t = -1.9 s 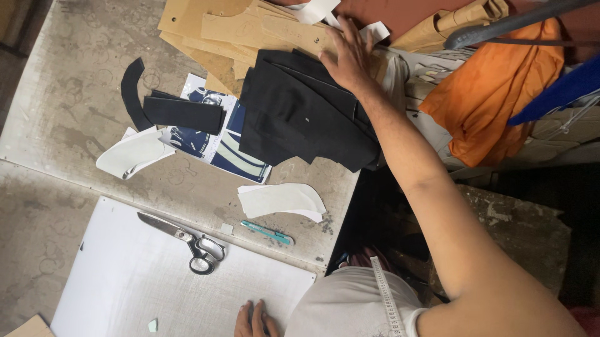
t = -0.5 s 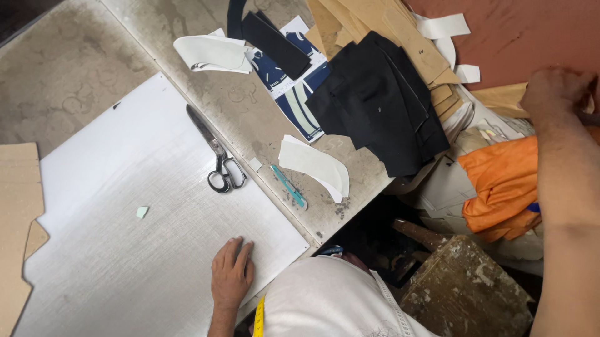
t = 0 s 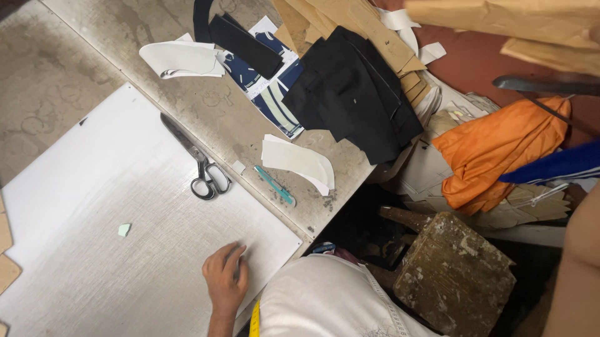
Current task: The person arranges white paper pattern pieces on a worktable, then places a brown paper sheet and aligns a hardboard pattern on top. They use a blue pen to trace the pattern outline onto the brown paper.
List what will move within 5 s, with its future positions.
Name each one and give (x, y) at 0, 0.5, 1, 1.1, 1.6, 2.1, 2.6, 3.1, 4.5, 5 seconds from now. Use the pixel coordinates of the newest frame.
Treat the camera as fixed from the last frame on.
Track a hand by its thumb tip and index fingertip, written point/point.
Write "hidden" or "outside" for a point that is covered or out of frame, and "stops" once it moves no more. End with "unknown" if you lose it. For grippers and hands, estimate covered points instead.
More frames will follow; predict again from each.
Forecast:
bundle of rolled brown paper patterns: (346, 140) (157, 220) (109, 297) (91, 321) outside outside outside outside outside outside
large brown paper pattern sheet: hidden hidden hidden hidden hidden hidden hidden hidden (61, 336) outside
left hand: (243, 261)/(243, 247) (228, 245)/(211, 231) outside outside outside outside outside outside outside outside

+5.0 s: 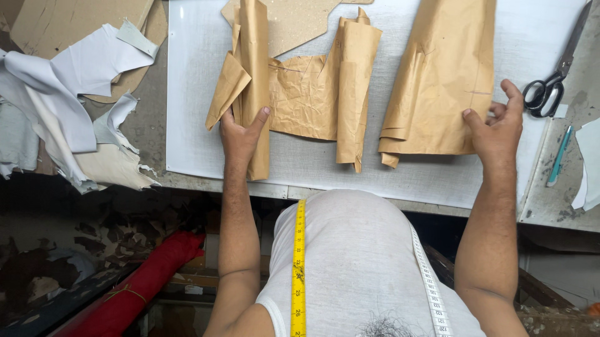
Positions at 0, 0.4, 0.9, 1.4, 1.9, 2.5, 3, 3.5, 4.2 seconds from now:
bundle of rolled brown paper patterns: (253, 89) (300, 89) (315, 92) (319, 88) (319, 88) (319, 88) (317, 101) (356, 89) (598, 133)
large brown paper pattern sheet: (442, 82) (423, 73) (410, 72) (450, 91) (433, 107) (493, 93) (482, 92) stops
left hand: (262, 110)/(237, 98) (311, 120)/(293, 106) (382, 115)/(368, 88) (365, 108)/(364, 91) (303, 76)/(298, 69) (297, 175)/(298, 157) (313, 119)/(284, 102) (353, 139)/(349, 102) (560, 179)/(552, 145)
right hand: (469, 114)/(504, 85) (388, 126)/(416, 104) (379, 148)/(385, 123) (438, 136)/(429, 102) (501, 134)/(518, 116) (528, 135)/(568, 122) (339, 128)/(354, 96) (357, 128)/(387, 93) (533, 210)/outside

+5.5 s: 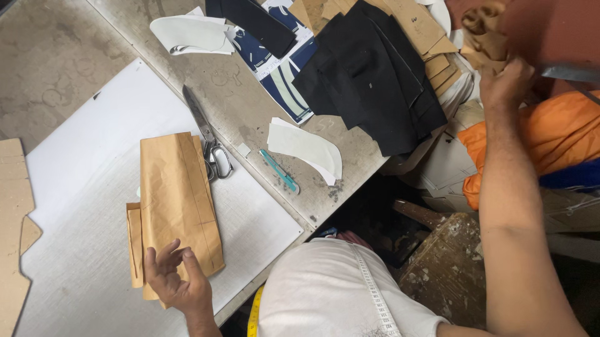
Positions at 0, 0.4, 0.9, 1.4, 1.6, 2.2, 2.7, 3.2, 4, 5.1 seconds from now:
bundle of rolled brown paper patterns: (486, 39) (434, 29) hidden hidden hidden hidden hidden hidden hidden hidden
large brown paper pattern sheet: (176, 211) (187, 203) (201, 216) outside outside outside (98, 324) (87, 322) (72, 336) (65, 323)
left hand: (188, 251)/(154, 246) (182, 251)/(145, 247) (143, 281)/(143, 281) outside outside outside outside outside outside outside
right hand: (492, 66)/(501, 57) (467, 72)/(477, 62) (231, 287)/(214, 272) outside outside (112, 306)/(114, 296) (119, 310)/(114, 281) (80, 320)/(54, 311) outside outside

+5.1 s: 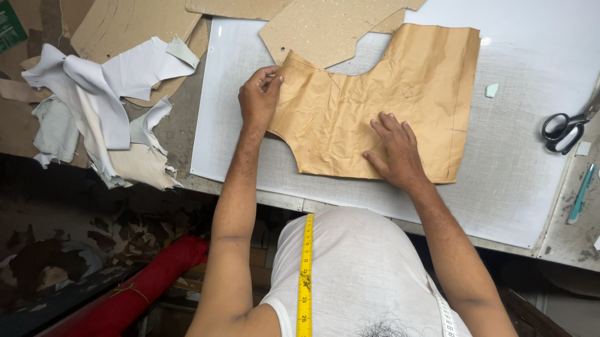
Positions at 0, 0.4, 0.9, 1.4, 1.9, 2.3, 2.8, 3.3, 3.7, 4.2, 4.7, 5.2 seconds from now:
large brown paper pattern sheet: (375, 112) (371, 113) (399, 140) (367, 182) (347, 155) (342, 151) (359, 153) (375, 141) stops
narrow hardboard pattern: (323, 26) (323, 26) (323, 26) (323, 26) (323, 26) (323, 26) (323, 26) (323, 26) (323, 26) outside outside (516, 62)
wide hardboard pattern with red mark: (234, 8) (234, 8) (234, 8) (234, 8) (234, 8) (234, 8) (234, 8) (234, 8) (234, 8) (234, 8) (234, 8) outside
left hand: (281, 76)/(278, 69) (279, 99)/(281, 92) (262, 204)/(264, 205) (268, 239)/(245, 224) (282, 228)/(276, 228) (287, 225)/(277, 218) (357, 193)/(343, 152) (358, 212)/(359, 173) (318, 160)/(297, 132) (323, 52)/(305, 27) (346, 29)/(349, 35) (286, 73)/(279, 36)
right hand: (366, 153)/(375, 120) (433, 124)/(481, 88) (524, 103)/(479, 104) (368, 132)/(382, 93) (366, 126)/(376, 89) (370, 195)/(377, 166) (392, 225)/(396, 198) (382, 223)/(388, 196) (390, 228)/(399, 203) (487, 101)/(481, 97) (421, 83)/(430, 63) (555, 89)/(568, 65)

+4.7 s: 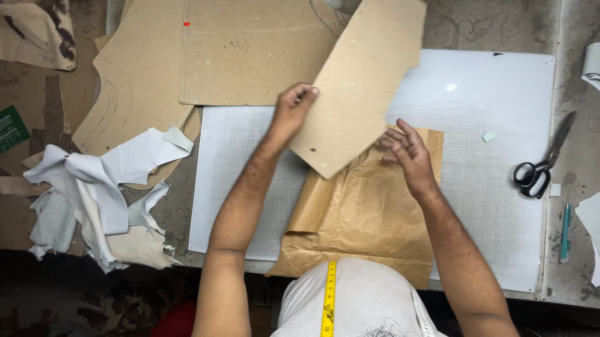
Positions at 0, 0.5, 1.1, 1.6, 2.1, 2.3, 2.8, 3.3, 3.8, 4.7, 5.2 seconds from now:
large brown paper pattern sheet: (366, 213) (366, 213) (366, 213) (366, 213) (346, 115) (357, 118) (381, 108) stops
narrow hardboard pattern: (361, 82) (483, 117) (485, 126) stops
wide hardboard pattern with red mark: (255, 51) (241, 71) (176, 90) (335, 162) (314, 187) (316, 186) (302, 174) (292, 173) (284, 169) (286, 156) (280, 156)
left hand: (319, 94)/(322, 97) (261, 131)/(252, 96) (243, 86)/(249, 72) (307, 263)/(317, 256) (247, 174)/(240, 151) (235, 147)/(231, 126) (240, 143)/(216, 112) (217, 151)/(197, 133) (212, 149)/(181, 133) (221, 135)/(185, 114) (215, 131)/(186, 109)
right hand: (396, 142)/(403, 121) (519, 141)/(527, 119) (463, 145)/(447, 130) (436, 171)/(434, 138) (423, 226)/(431, 192) (413, 233)/(425, 203) (388, 207)/(400, 189) (369, 203)/(389, 180) (370, 205)/(379, 185) (367, 170)/(379, 141) (366, 175)/(375, 150)

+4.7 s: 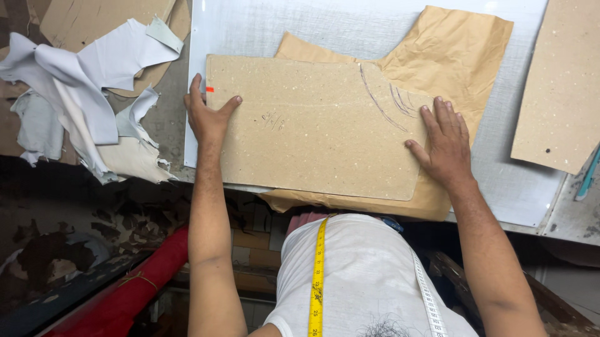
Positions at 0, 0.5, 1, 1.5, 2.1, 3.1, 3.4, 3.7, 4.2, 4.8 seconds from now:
narrow hardboard pattern: (564, 84) (564, 84) (564, 84) (564, 84) (578, 95) (425, 110) (483, 144) (485, 160) (424, 164) (422, 157)
wide hardboard pattern with red mark: (314, 129) (304, 125) (296, 130) (307, 136) (298, 130) (298, 130) (298, 130) (298, 130) (291, 127) (288, 115)
left hand: (239, 102)/(197, 77) (232, 97)/(197, 71) (224, 104)/(192, 80) (368, 158)/(354, 108) (365, 157)/(353, 110) (447, 186)/(426, 131) (418, 161)/(396, 123) (435, 185)/(429, 151) (381, 133)/(384, 106) (354, 126)/(358, 102)
right hand: (405, 143)/(423, 109) (403, 148)/(416, 119) (403, 151)/(412, 120) (409, 158)/(419, 125) (545, 137)/(599, 123) (451, 222)/(460, 216) (491, 237)/(503, 223) (487, 216)/(505, 198) (432, 187)/(454, 170) (430, 181)/(468, 161)

